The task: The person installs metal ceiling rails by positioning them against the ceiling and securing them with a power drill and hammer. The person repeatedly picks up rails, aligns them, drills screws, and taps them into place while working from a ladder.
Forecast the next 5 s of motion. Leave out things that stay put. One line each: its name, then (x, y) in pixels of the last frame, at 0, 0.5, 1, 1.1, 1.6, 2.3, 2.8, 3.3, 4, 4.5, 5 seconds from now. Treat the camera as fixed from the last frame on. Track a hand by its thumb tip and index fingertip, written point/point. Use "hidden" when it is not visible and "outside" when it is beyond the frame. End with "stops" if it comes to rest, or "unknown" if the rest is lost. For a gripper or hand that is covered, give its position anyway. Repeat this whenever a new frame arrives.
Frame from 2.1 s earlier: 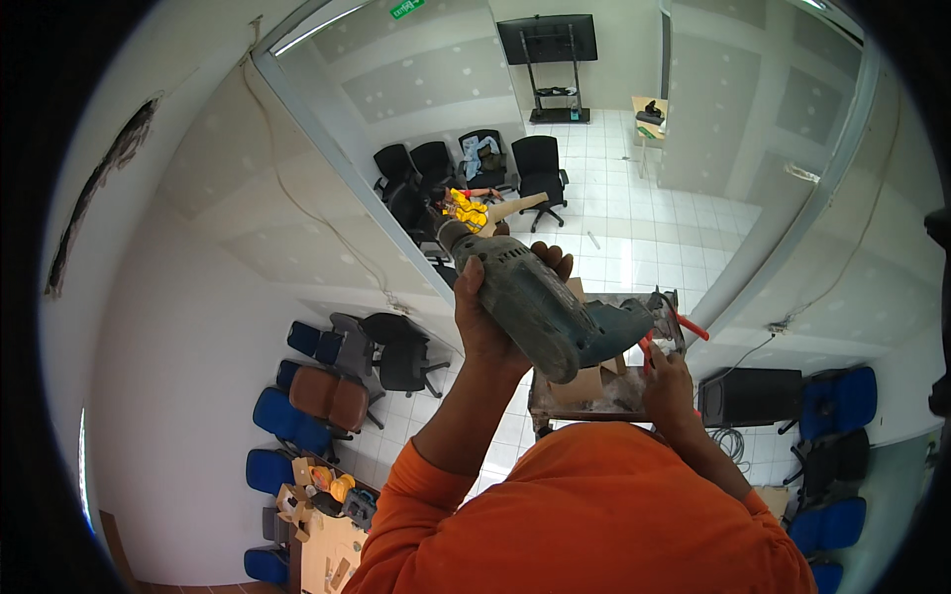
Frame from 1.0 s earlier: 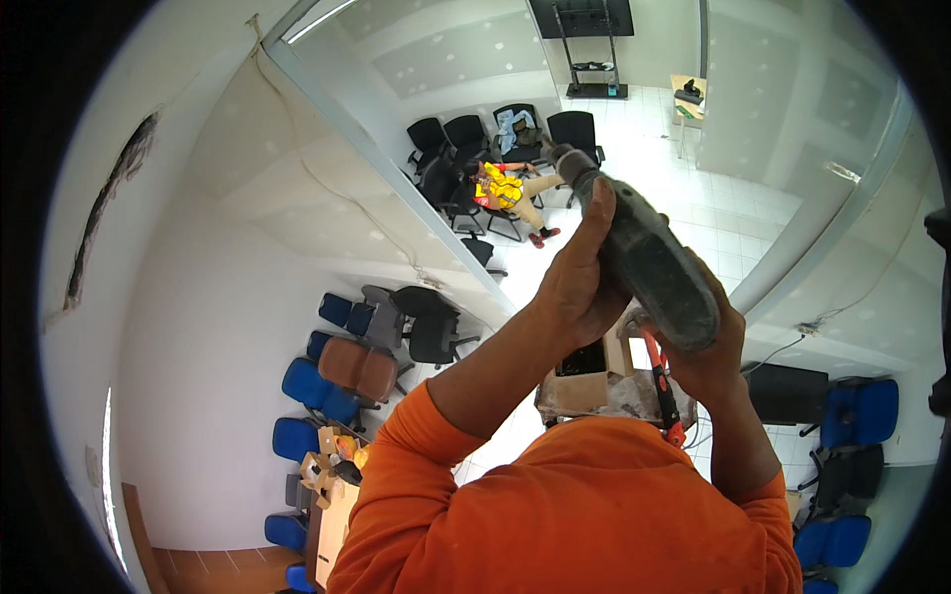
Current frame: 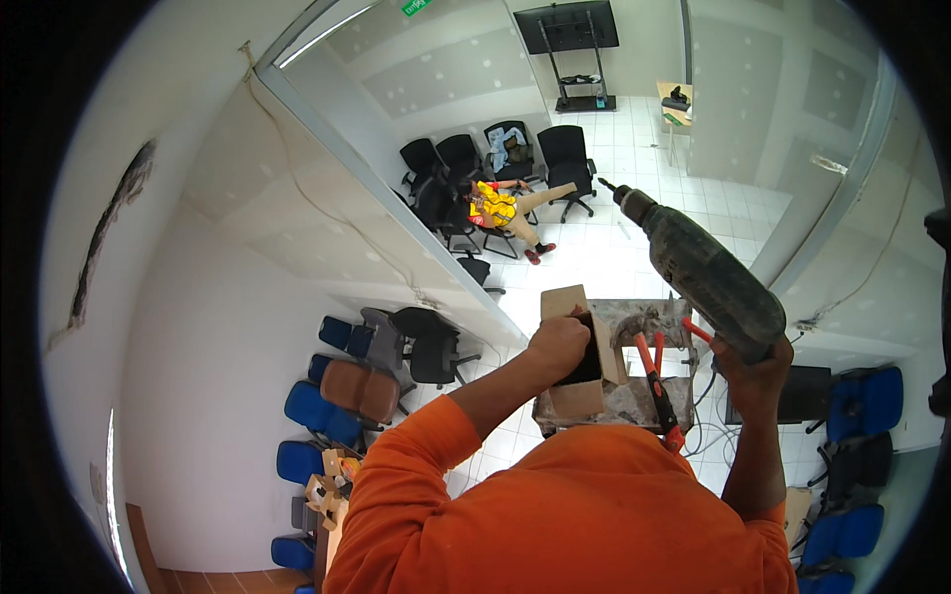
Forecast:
gray-green corded power drill: (713, 282) (706, 268) (726, 254) (725, 252) (724, 253) (753, 231) (755, 234) (764, 224) (649, 228) (569, 238) (555, 255)
small black screw: hidden hidden hidden hidden hidden (547, 141) (528, 64) (510, 40) (499, 114) hidden hidden
left hand: (576, 347)/(575, 347) (576, 340)/(575, 341) (572, 346)/(571, 348) (571, 348)/(570, 349) (571, 353)/(572, 351) (539, 158)/(555, 141) (512, 83)/(538, 55) (503, 59)/(531, 34) (573, 159)/(618, 147) (519, 206)/(540, 196) (515, 237)/(528, 227)
right hand: (713, 342)/(730, 316) (706, 338)/(729, 298) (736, 320)/(750, 293) (734, 316)/(749, 291) (730, 318)/(744, 293) (757, 304)/(791, 257) (752, 309)/(789, 258) (763, 302)/(798, 254) (670, 313)/(718, 221) (641, 384)/(656, 358) (655, 380)/(662, 378)

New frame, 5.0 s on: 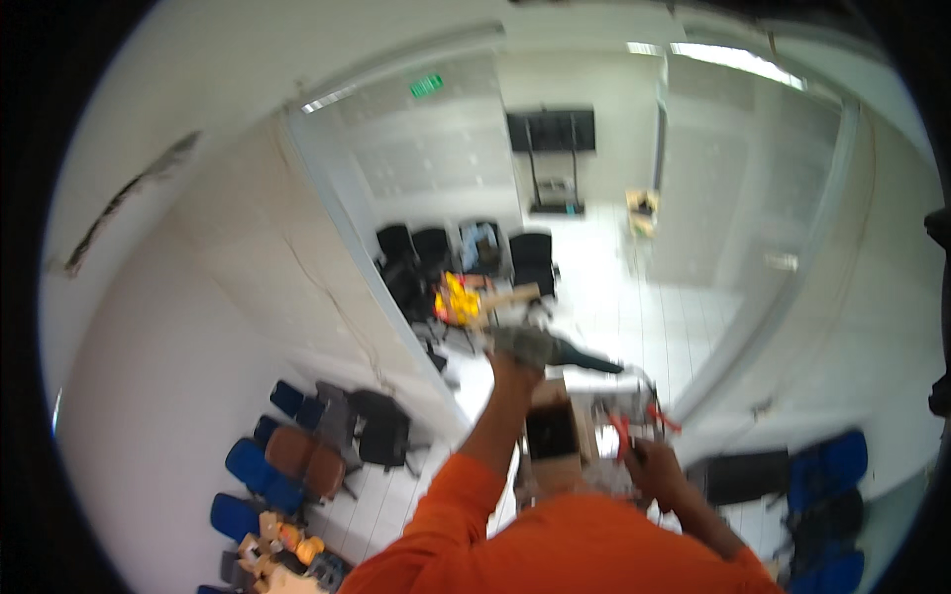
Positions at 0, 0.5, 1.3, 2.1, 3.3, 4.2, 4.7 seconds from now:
gray-green corded power drill: (535, 347) (538, 369) (539, 378) (537, 359) (643, 316) (755, 186) (759, 146)
claw hammer with red and black handle: (627, 445) (672, 116) outside (654, 455) (616, 442) stops
small black screw: hidden hidden hidden hidden hidden (605, 39) outside
left hand: (500, 329)/(514, 320) (509, 354)/(521, 349) (509, 355)/(519, 348) (505, 332)/(530, 337) (637, 291)/(649, 281) (598, 45)/(619, 43) outside
right hand: (625, 455)/(629, 454) (691, 155)/(671, 112) outside (662, 477)/(662, 454) (647, 364)/(680, 323) (763, 252)/(769, 219) (774, 215)/(772, 182)

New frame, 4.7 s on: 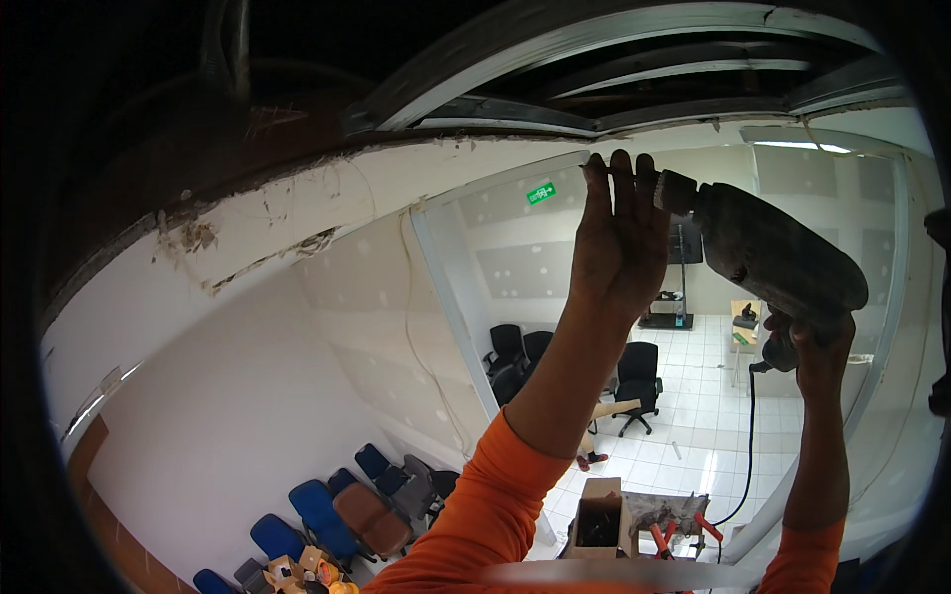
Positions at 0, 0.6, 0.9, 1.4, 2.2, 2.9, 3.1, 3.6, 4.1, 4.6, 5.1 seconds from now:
gray-green corded power drill: (777, 257) (736, 187) (725, 167) (702, 105) (693, 70) (699, 73) (702, 71) (678, 80) (672, 77) (671, 82) (673, 88)
small black screw: (587, 166) (531, 130) (522, 117) hidden hidden hidden hidden hidden hidden hidden hidden
left hand: (585, 170)/(600, 158) (529, 134)/(550, 119) (521, 121)/(547, 103) (513, 101)/(531, 79) (510, 102)/(531, 79) (521, 173)/(521, 152) (616, 72)/(538, 34) (691, 55)/(585, 55) (666, 60)/(577, 59) (669, 77)/(581, 66) (678, 70)/(586, 50)
right hand: (787, 322)/(796, 288) (765, 252)/(762, 226) (757, 225)/(754, 203) (762, 130)/(741, 130) (758, 74)/(743, 98) (760, 80)/(744, 91) (756, 78)/(741, 92) (758, 74)/(742, 81) (751, 77)/(738, 87) (750, 88)/(740, 91) (749, 106)/(739, 94)

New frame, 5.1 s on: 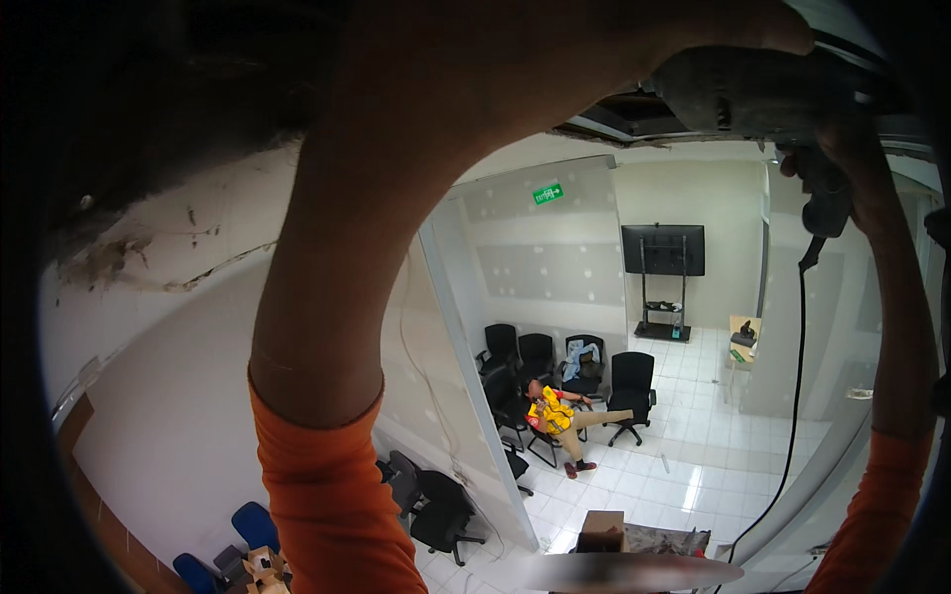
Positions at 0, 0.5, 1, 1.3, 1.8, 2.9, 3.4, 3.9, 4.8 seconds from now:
gray-green corded power drill: (750, 95) (815, 305) (673, 530) (659, 554) (665, 565) (735, 537) (707, 544) (696, 556) (663, 573)
left hand: (828, 79)/(677, 23) (689, 387)/(706, 268) (651, 489)/(663, 492) (650, 514)/(652, 495) (656, 527)/(661, 516) (584, 568)/(586, 569) (597, 567)/(592, 567) (592, 567)/(597, 570) (558, 565)/(559, 566)
right hand: (817, 129)/(796, 112) (843, 366)/(844, 322) (672, 576)/(705, 519) outside/(684, 535) outside/(689, 550) (732, 575)/(752, 549) (707, 582)/(726, 550) (696, 588)/(721, 554) outside/(682, 578)

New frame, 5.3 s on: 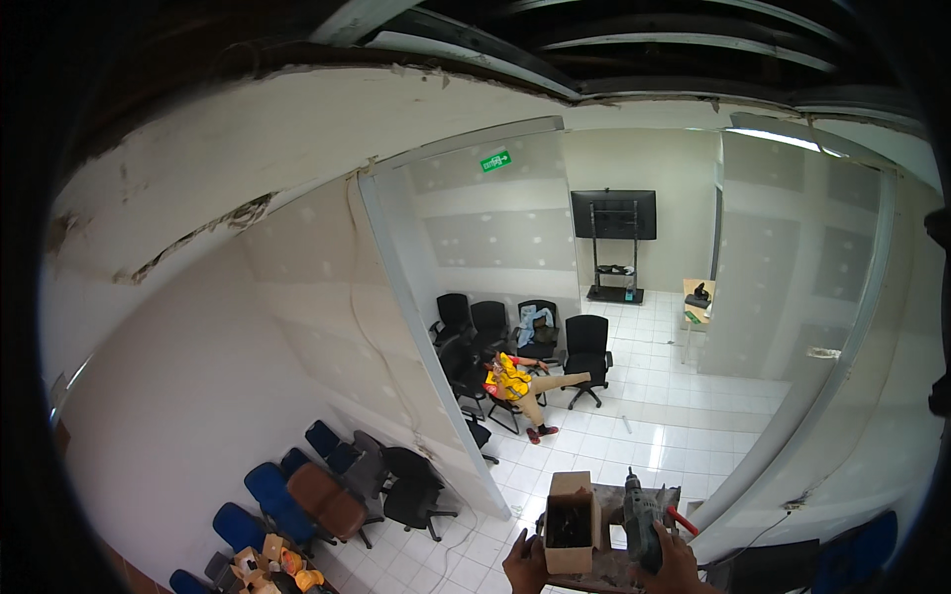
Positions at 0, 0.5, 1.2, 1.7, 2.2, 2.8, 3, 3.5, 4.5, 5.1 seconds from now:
gray-green corded power drill: (642, 526) (640, 527) (681, 503) (789, 411) (801, 361) (778, 379) (786, 372) (776, 393) (761, 384) (768, 282)
small black screw: hidden hidden hidden hidden hidden hidden hidden (611, 399) (631, 324) (631, 216)
left hand: (539, 541)/(525, 531) (539, 542)/(528, 532) (550, 506)/(546, 496) (566, 529)/(577, 528) (565, 519)/(565, 520) (566, 522)/(569, 518) (576, 504)/(586, 497) (605, 406)/(613, 390) (614, 319)/(615, 292) (632, 212)/(612, 198)
right hand: (638, 568)/(660, 525) (635, 572)/(660, 525) (682, 531)/(704, 501) (794, 455)/(810, 433) (805, 417)/(823, 392) (784, 426)/(797, 405) (799, 418)/(802, 398) (809, 430)/(795, 403) (799, 425)/(783, 394) (807, 320)/(787, 304)

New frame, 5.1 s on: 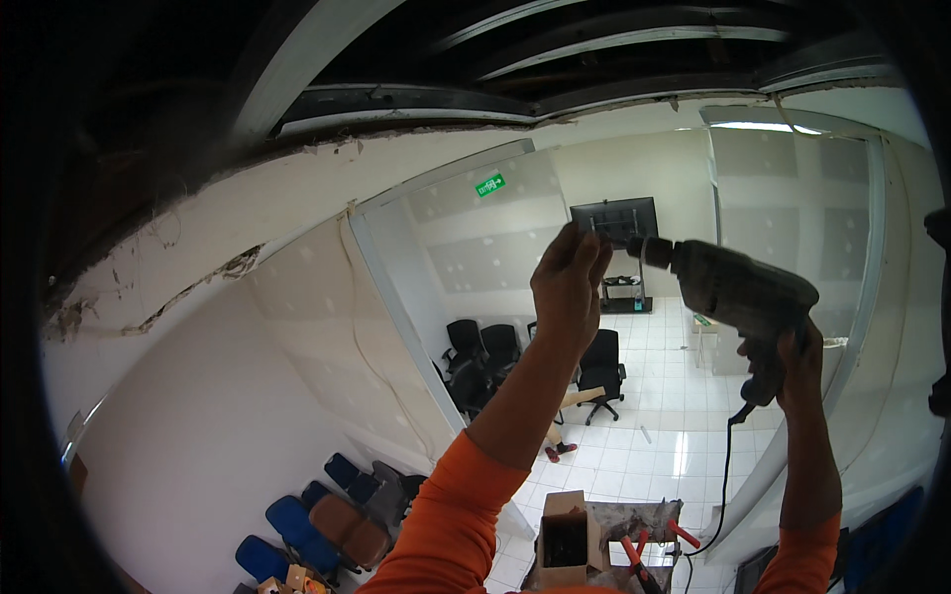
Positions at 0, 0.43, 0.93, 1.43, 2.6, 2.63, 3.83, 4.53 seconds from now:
gray-green corded power drill: (743, 291) (725, 166) (665, 102) (669, 85) (655, 81) (655, 81) (650, 96) (662, 104)
small black screw: (594, 242) (567, 127) hidden hidden hidden hidden hidden hidden
left hand: (592, 239)/(576, 225) (554, 128)/(564, 119) (521, 92)/(530, 84) (531, 85)/(523, 70) (507, 96)/(519, 84) (507, 97)/(519, 85) (527, 101)/(535, 90) (562, 102)/(556, 88)
right hand: (787, 327)/(767, 310) (773, 199)/(755, 192) (714, 119)/(697, 129) (718, 94)/(699, 109) (704, 89)/(690, 101) (704, 89)/(690, 101) (699, 99)/(683, 116) (717, 113)/(688, 123)

